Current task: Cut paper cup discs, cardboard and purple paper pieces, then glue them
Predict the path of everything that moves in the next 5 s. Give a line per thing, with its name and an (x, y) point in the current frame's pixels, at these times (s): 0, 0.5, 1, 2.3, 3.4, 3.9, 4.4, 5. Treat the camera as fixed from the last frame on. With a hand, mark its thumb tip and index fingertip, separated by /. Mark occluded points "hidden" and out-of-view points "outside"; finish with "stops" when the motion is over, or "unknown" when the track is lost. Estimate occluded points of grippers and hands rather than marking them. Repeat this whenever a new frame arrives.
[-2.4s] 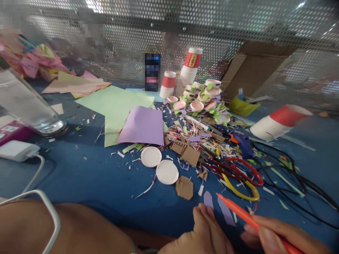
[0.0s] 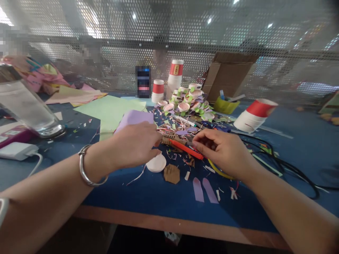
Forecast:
small brown cardboard cutout: (172, 174) (172, 174) (172, 174) (177, 149) (173, 123) (172, 124) (170, 124) (169, 125)
blue hot glue gun: (223, 129) (223, 129) (223, 129) (223, 129) (234, 122) (249, 107) (251, 111) (227, 129)
white paper cup disc: (156, 163) (156, 163) (159, 159) (163, 156) stops
left hand: (160, 149)/(154, 147) (153, 150)/(152, 150) (155, 148)/(153, 151) (179, 149)/(175, 150) (172, 123)/(166, 124) (172, 127)/(166, 124) (173, 131)/(172, 118) (176, 134)/(172, 120)
right hand: (194, 143)/(195, 146) (189, 149)/(189, 152) (187, 150)/(188, 153) (210, 132)/(212, 136) (239, 113)/(235, 114) (247, 109)/(244, 108) (229, 125)/(237, 134) (211, 143)/(206, 142)

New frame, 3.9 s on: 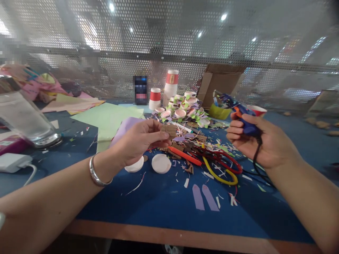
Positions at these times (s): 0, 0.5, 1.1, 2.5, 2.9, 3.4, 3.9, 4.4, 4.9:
small brown cardboard cutout: (169, 131) (167, 131) (166, 132) (167, 135) (168, 134) (169, 134) (170, 133) (173, 138) (176, 143)
blue hot glue gun: (239, 114) (241, 119) (221, 136) (217, 138) (218, 138) (220, 133) (227, 131) (228, 144) (227, 146)
left hand: (169, 134)/(163, 131) (171, 138)/(169, 126) (173, 141)/(169, 127) (174, 144)/(173, 131) (174, 144)/(173, 130) (176, 145)/(173, 128) (178, 142)/(175, 127) (181, 148)/(178, 133) (182, 154)/(181, 136)
right hand: (238, 116)/(235, 115) (223, 132)/(231, 140) (207, 149)/(202, 148) (206, 149)/(202, 150) (207, 149)/(204, 153) (209, 144)/(207, 145) (215, 135)/(227, 143) (221, 139)/(235, 147) (202, 191)/(201, 182)

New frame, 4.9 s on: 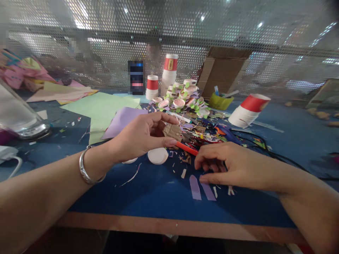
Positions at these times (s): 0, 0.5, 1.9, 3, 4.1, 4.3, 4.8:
small brown cardboard cutout: (173, 133) (174, 135) (181, 150) (181, 153) (179, 138) (178, 134) (186, 142)
pointed purple paper strip: (208, 189) (208, 190) (190, 149) (190, 152) (197, 140) (200, 132) (206, 140)
left hand: (179, 144)/(178, 125) (180, 148)/(180, 129) (191, 166)/(181, 144) (194, 171)/(184, 145) (194, 149)/(183, 132) (195, 139)/(185, 131) (197, 158)/(192, 136)
right hand: (198, 182)/(198, 173) (203, 188)/(203, 177) (188, 152)/(198, 147) (189, 154)/(198, 148) (196, 145)/(197, 135) (192, 151)/(195, 134) (192, 147)/(196, 140)

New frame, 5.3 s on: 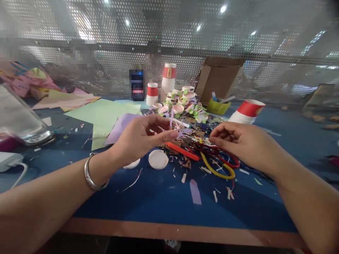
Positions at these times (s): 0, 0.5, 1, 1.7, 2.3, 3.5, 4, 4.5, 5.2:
blue hot glue gun: (218, 133) (218, 133) (226, 142) (232, 112) (235, 120) (225, 129) (225, 129) (227, 127) (229, 123)
pointed purple paper strip: (172, 120) (166, 119) (161, 119) (156, 125) (159, 129) (155, 127) stops
left hand: (180, 133)/(173, 130) (177, 128)/(169, 125) (178, 134)/(167, 129) (174, 136)/(168, 121) (177, 144)/(174, 125) (171, 140)/(169, 123) stops
right hand: (204, 140)/(211, 141) (226, 129)/(228, 132) (216, 138)/(229, 140) (237, 120)/(238, 119) (228, 128)/(229, 131) (211, 143)/(224, 155) (211, 143)/(226, 157) unknown

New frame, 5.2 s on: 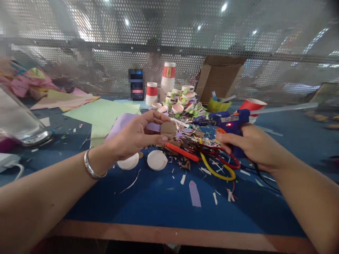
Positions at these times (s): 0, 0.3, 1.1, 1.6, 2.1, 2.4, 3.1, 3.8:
small brown cardboard cutout: (168, 130) (169, 131) (169, 131) (167, 130) (167, 131) (167, 131) (167, 133) (168, 137)
left hand: (169, 140)/(168, 124) (170, 141)/(169, 125) (171, 141)/(169, 125) (169, 139)/(167, 124) (170, 140)/(168, 124) (170, 141)/(168, 125) (173, 143)/(164, 129) (181, 143)/(166, 134)
right hand: (212, 135)/(230, 148) (213, 130)/(228, 139) (195, 134)/(195, 134) (187, 131)/(184, 133) (187, 132)/(186, 133) (189, 128)/(189, 130) (181, 125)/(183, 129) (178, 128)/(181, 131)

